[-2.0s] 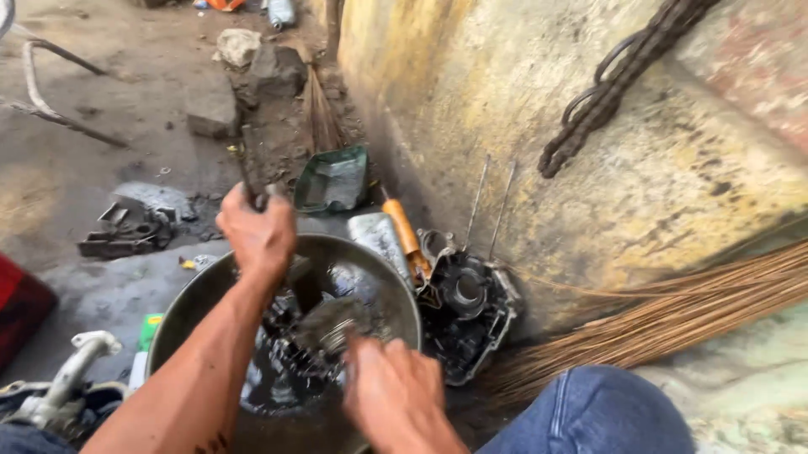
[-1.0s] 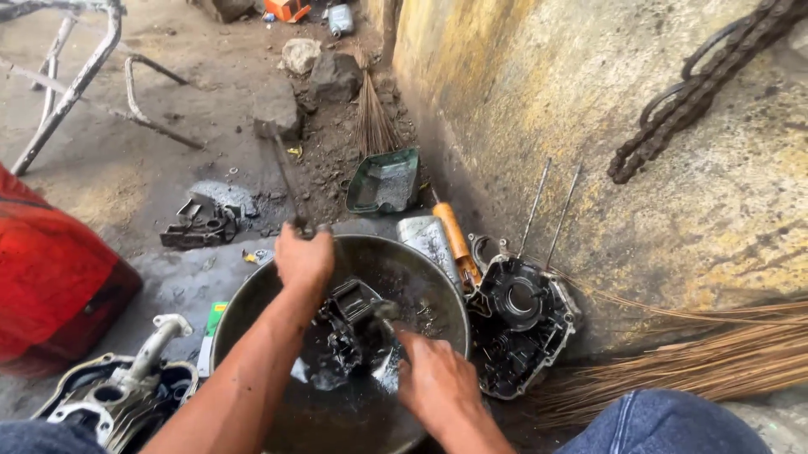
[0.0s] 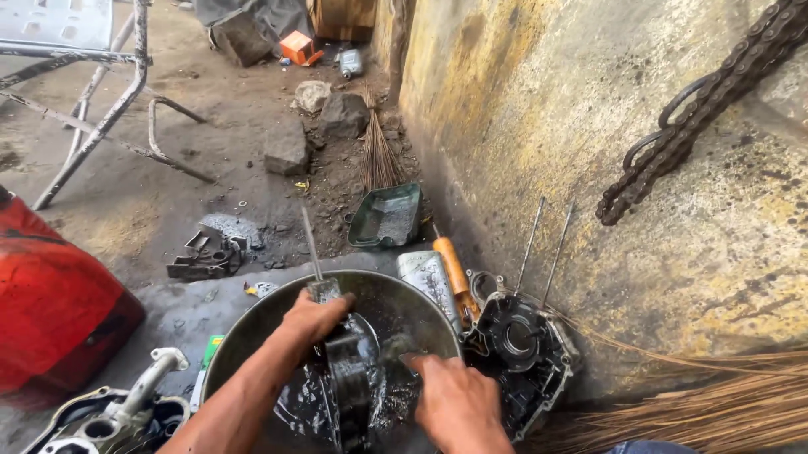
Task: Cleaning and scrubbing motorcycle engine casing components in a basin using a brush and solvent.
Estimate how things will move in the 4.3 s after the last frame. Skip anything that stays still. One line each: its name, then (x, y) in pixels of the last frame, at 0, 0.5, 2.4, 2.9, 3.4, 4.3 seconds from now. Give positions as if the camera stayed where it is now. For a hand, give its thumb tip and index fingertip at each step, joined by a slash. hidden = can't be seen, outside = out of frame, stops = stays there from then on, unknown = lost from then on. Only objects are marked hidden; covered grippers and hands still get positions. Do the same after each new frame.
dark engine casing half with long studs: (346, 372) (339, 385) (351, 371) (340, 383) (352, 379) (355, 392)
paintbrush with teal handle: (404, 357) (393, 386) hidden hidden (384, 400) (387, 445)
left hand: (350, 298)/(314, 292) (357, 308)/(328, 303) (365, 305)/(339, 299) (356, 308)/(326, 308) (356, 304)/(331, 302) (358, 318)/(335, 316)
right hand: (433, 394)/(414, 360) (413, 419)/(405, 399) unknown

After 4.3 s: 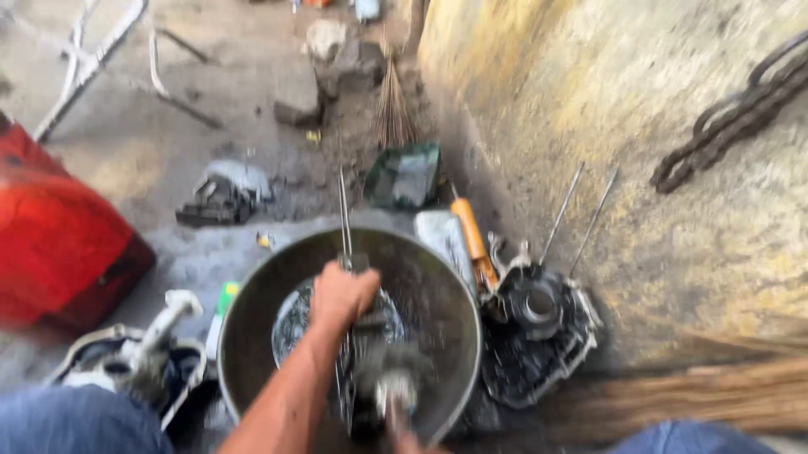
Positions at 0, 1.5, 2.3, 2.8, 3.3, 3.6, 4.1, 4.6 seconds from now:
dark engine casing half with long studs: (361, 343) (374, 318) (376, 325) (373, 327) (367, 329) (372, 330) (375, 320) (378, 311)
paintbrush with teal handle: (395, 393) hidden hidden (413, 347) (419, 385) (379, 413) (384, 396) (387, 371)
left hand: (367, 270)/(341, 268) (375, 264)/(350, 257) (375, 264)/(351, 257) (375, 263)/(347, 257) (374, 261)/(342, 258) (375, 267)/(351, 261) (373, 258)/(352, 245) (370, 247)/(342, 238)

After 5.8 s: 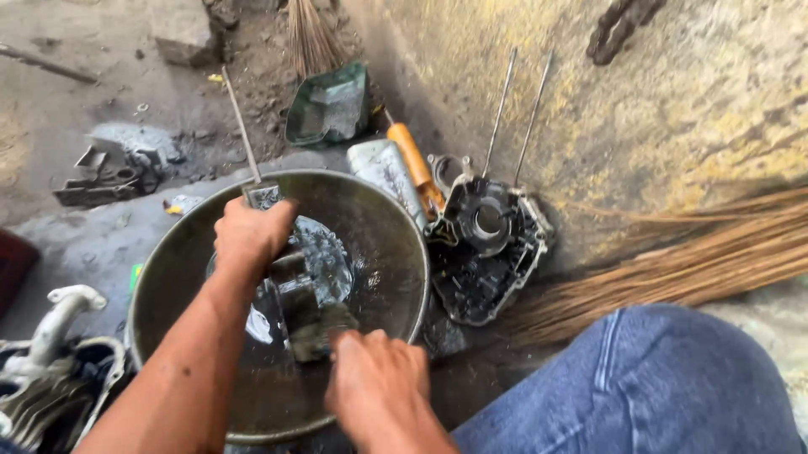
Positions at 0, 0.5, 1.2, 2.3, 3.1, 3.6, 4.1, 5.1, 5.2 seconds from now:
dark engine casing half with long studs: (290, 284) (284, 289) (279, 285) (280, 282) (277, 284) (274, 285) (288, 272) (294, 286) (294, 267)
paintbrush with teal handle: (333, 338) (325, 339) (325, 343) (315, 340) (315, 338) (314, 342) (270, 347) (326, 337) (329, 283)
left hand: (290, 211)/(245, 210) (290, 212)/(252, 213) (289, 209)/(250, 207) (289, 204)/(244, 198) (288, 205)/(244, 203) (287, 208)/(240, 208) (298, 203)/(257, 201) (300, 206)/(275, 202) (299, 202)/(272, 195)
right hand: (337, 367)/(342, 358) (342, 380)/(338, 363) (334, 366)/(337, 358) (327, 360)/(332, 351) (330, 370)/(332, 358) (332, 368)/(335, 351) (292, 377)/(295, 370) (337, 318)/(352, 291) (332, 321)/(351, 300)

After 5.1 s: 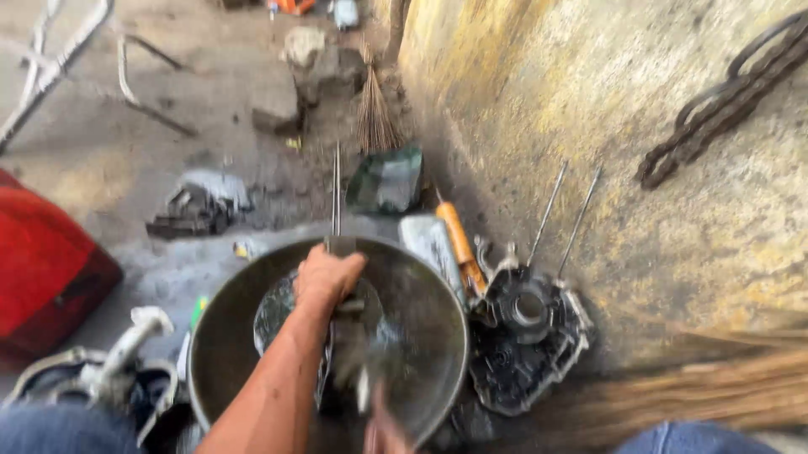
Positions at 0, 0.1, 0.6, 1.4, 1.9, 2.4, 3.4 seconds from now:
dark engine casing half with long studs: (343, 328) (346, 309) (348, 310) (356, 336) (354, 318) stops
paintbrush with teal handle: (370, 382) (378, 329) (374, 355) (386, 332) (387, 355) (379, 341) (380, 346)
right hand: (383, 365)/(399, 340) (378, 368)/(396, 348) (370, 406)/(380, 353) (389, 376)/(393, 337) (390, 365)/(390, 313) (397, 359)/(395, 322) (397, 367)/(411, 354)

